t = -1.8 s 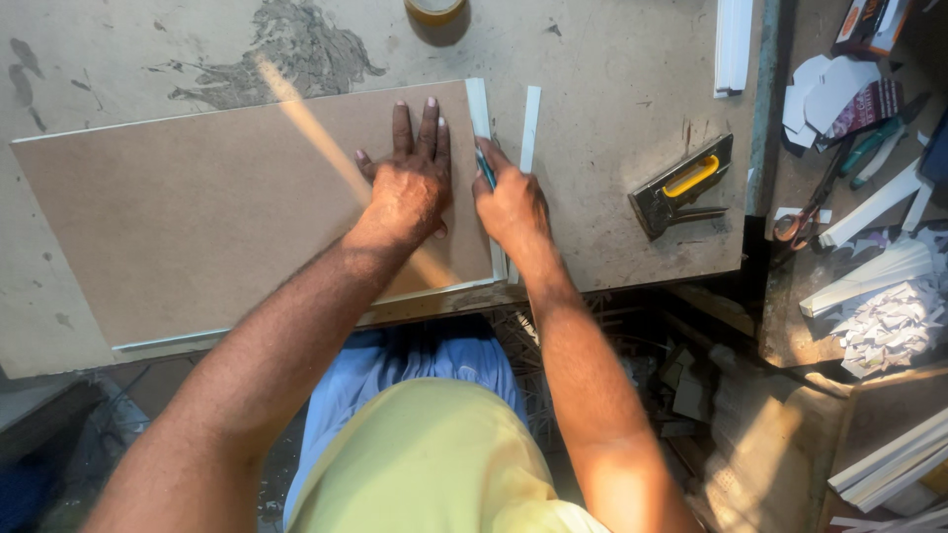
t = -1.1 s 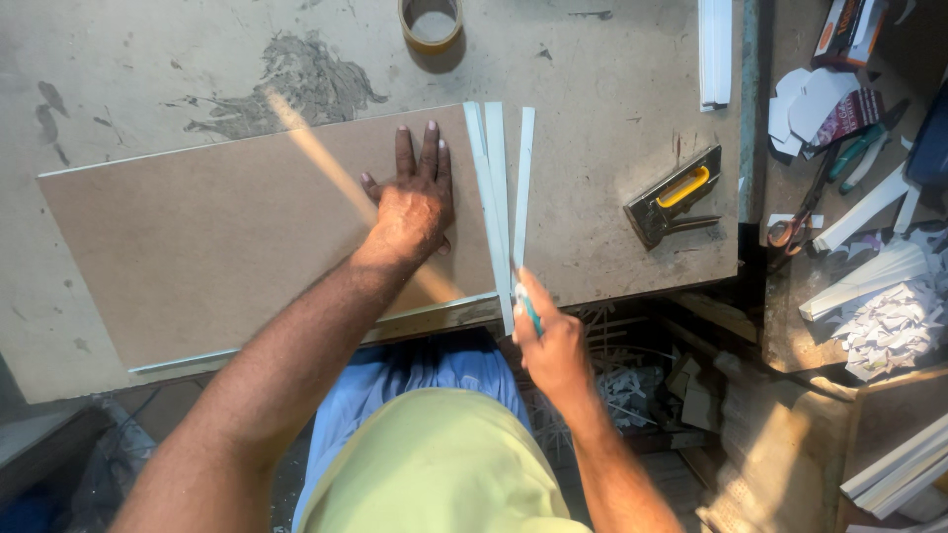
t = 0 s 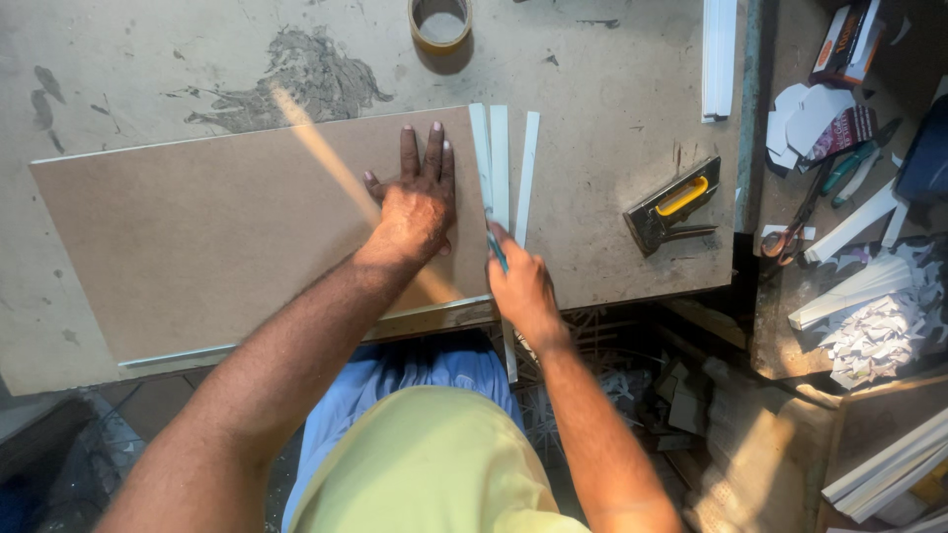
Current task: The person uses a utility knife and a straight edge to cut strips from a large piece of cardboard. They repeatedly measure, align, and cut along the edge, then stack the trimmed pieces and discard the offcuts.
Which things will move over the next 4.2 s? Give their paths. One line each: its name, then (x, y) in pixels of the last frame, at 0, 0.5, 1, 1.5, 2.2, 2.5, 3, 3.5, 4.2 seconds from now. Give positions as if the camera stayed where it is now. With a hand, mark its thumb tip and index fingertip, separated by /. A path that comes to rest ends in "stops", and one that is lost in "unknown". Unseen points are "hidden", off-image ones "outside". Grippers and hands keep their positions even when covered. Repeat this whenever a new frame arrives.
teal and red utility knife: (496, 249) (516, 341) (481, 135) (484, 160) (531, 316) (493, 149) (479, 146) (504, 286) (499, 163)
right hand: (493, 257)/(494, 222) (512, 335)/(512, 296) (475, 145)/(482, 104) (477, 170)/(482, 132) (523, 315)/(522, 279) (486, 159)/(495, 116) (473, 154)/(479, 119) (502, 294)/(502, 260) (492, 174)/(501, 137)

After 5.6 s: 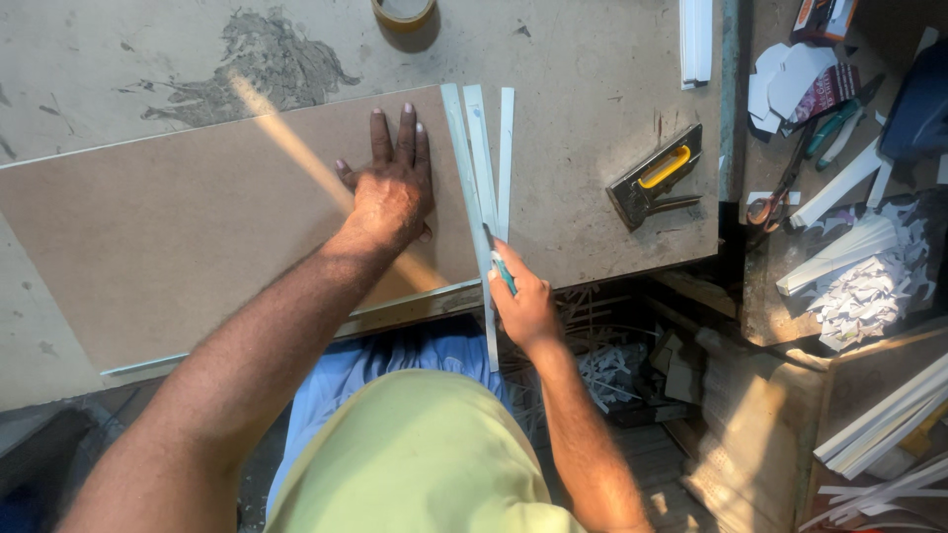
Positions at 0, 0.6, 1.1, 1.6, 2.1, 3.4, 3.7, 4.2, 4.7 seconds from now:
teal and red utility knife: (501, 269) (580, 290) (414, 94) (456, 168) (551, 359) outside stops
stack of sheets with brown board cover: (249, 230) (249, 230) (249, 230) (249, 230) (249, 230) (294, 217) (288, 222) (240, 264) (251, 233)
white offcut strip: (505, 175) (655, 301) hidden hidden hidden hidden hidden hidden hidden
white offcut strip: (483, 170) (623, 252) (661, 290) stops
white offcut strip: hidden (440, 180) (440, 180) (440, 180) (593, 316) hidden hidden hidden hidden
left hand: (425, 241)/(419, 128) (425, 241)/(420, 127) (424, 241)/(421, 127) (430, 241)/(425, 125) (428, 235)/(425, 118) (80, 245)/(31, 242) (57, 237)/(54, 218) outside (25, 324)/outside
right hand: (499, 277)/(501, 243) (578, 293)/(591, 276) (455, 131)/(459, 88) (465, 174)/(468, 138) (522, 304)/(532, 271) (477, 177)/(520, 152) (486, 184)/(488, 161) (523, 252)/(526, 218) (491, 245)/(493, 199)

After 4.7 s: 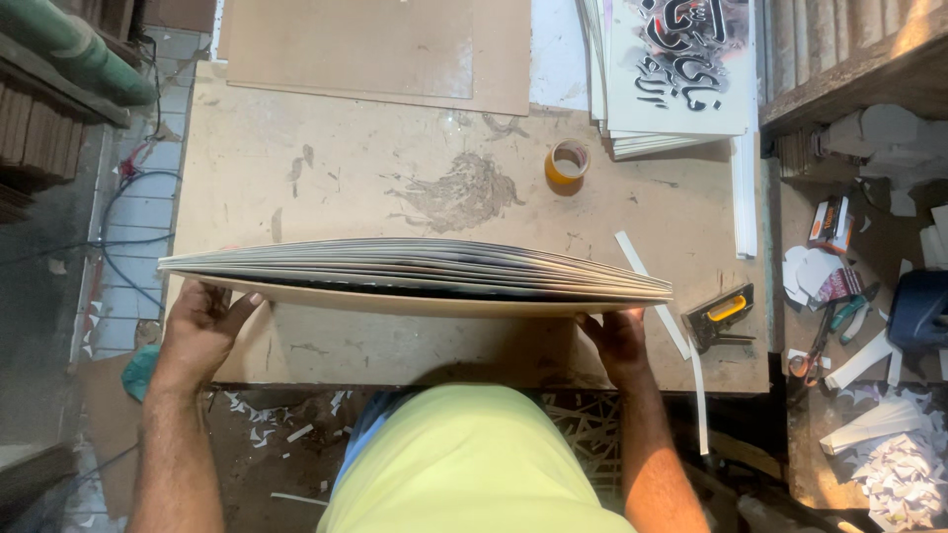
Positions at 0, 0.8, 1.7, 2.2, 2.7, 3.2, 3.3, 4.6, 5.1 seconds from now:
teal and red utility knife: (631, 304) (631, 304) (631, 304) (631, 304) (631, 304) (631, 304) (631, 304) (613, 307) (594, 276)
stack of sheets with brown board cover: (415, 278) (402, 302) (400, 305) (402, 323) (420, 293) (411, 321) (411, 321) (412, 335) (422, 326)
left hand: (260, 298)/(240, 257) (268, 307)/(261, 285) (267, 311)/(257, 300) (275, 321)/(271, 307) (272, 328)/(256, 298) (280, 339)/(249, 306) (276, 338)/(224, 302) (499, 434)/(458, 440) (536, 436)/(494, 440)
right hand: (574, 316)/(581, 282) (578, 313)/(583, 296) (575, 329)/(586, 308) (571, 332)/(576, 322) (570, 355)/(583, 328) (538, 377)/(545, 360) (537, 378)/(543, 361) (612, 318)/(611, 285) (577, 319)/(563, 301)

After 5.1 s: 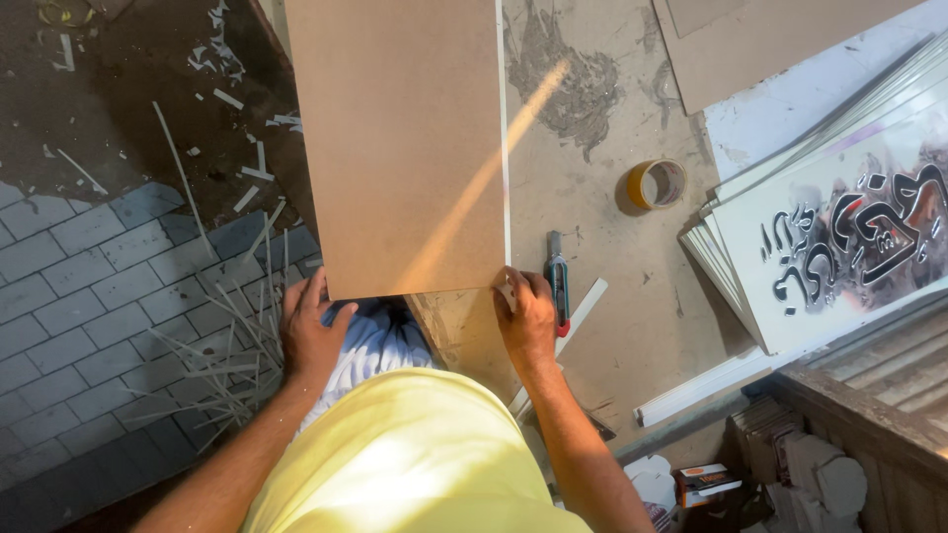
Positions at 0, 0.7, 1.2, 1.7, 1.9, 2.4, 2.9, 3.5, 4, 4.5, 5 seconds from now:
teal and red utility knife: (557, 284) (557, 284) (557, 284) (557, 284) (557, 284) (557, 284) (557, 284) (557, 284) (557, 284) (530, 301) (530, 294)
stack of sheets with brown board cover: (403, 118) (411, 125) (415, 112) (406, 118) (412, 137) (423, 136) (417, 137) (384, 131) (379, 142) (360, 134) (360, 134)
left hand: (352, 307)/(323, 265) (351, 303)/(329, 268) (362, 301)/(335, 270) (306, 73)/(265, 41) outside outside outside (313, 247)/(298, 226) (315, 312)/(312, 299) (319, 304)/(292, 277) (424, 163)/(412, 64)
right hand: (497, 290)/(509, 265) (501, 291)/(509, 269) (499, 287)/(511, 261) (516, 147)/(527, 137) (507, 12)/(512, 6) outside outside (494, 240)/(498, 234) (495, 294)/(499, 287) (512, 303)/(526, 293) (522, 291)/(524, 275)

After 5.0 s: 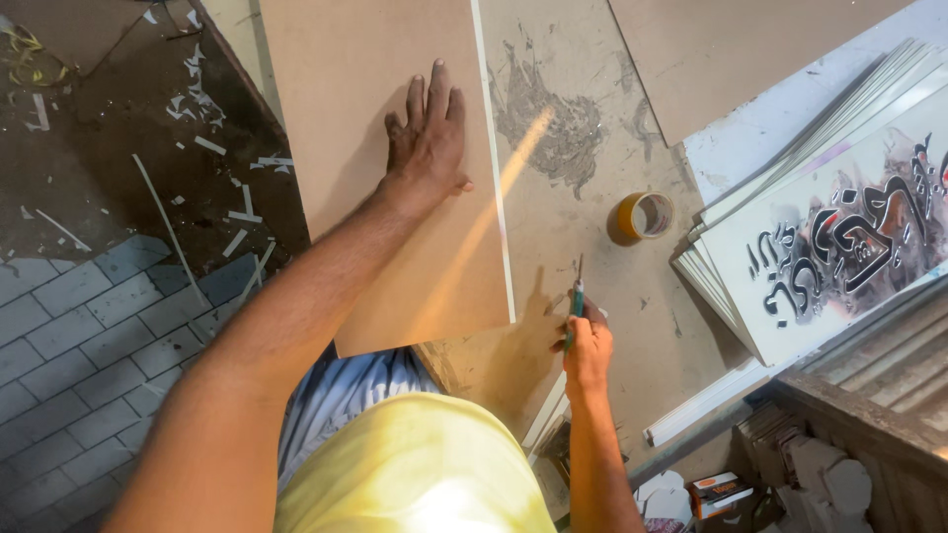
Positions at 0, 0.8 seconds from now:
teal and red utility knife: (575, 308) (482, 20)
left hand: (465, 188)/(449, 90) (419, 138)/(439, 69)
right hand: (571, 309)/(568, 290) (475, 17)/outside

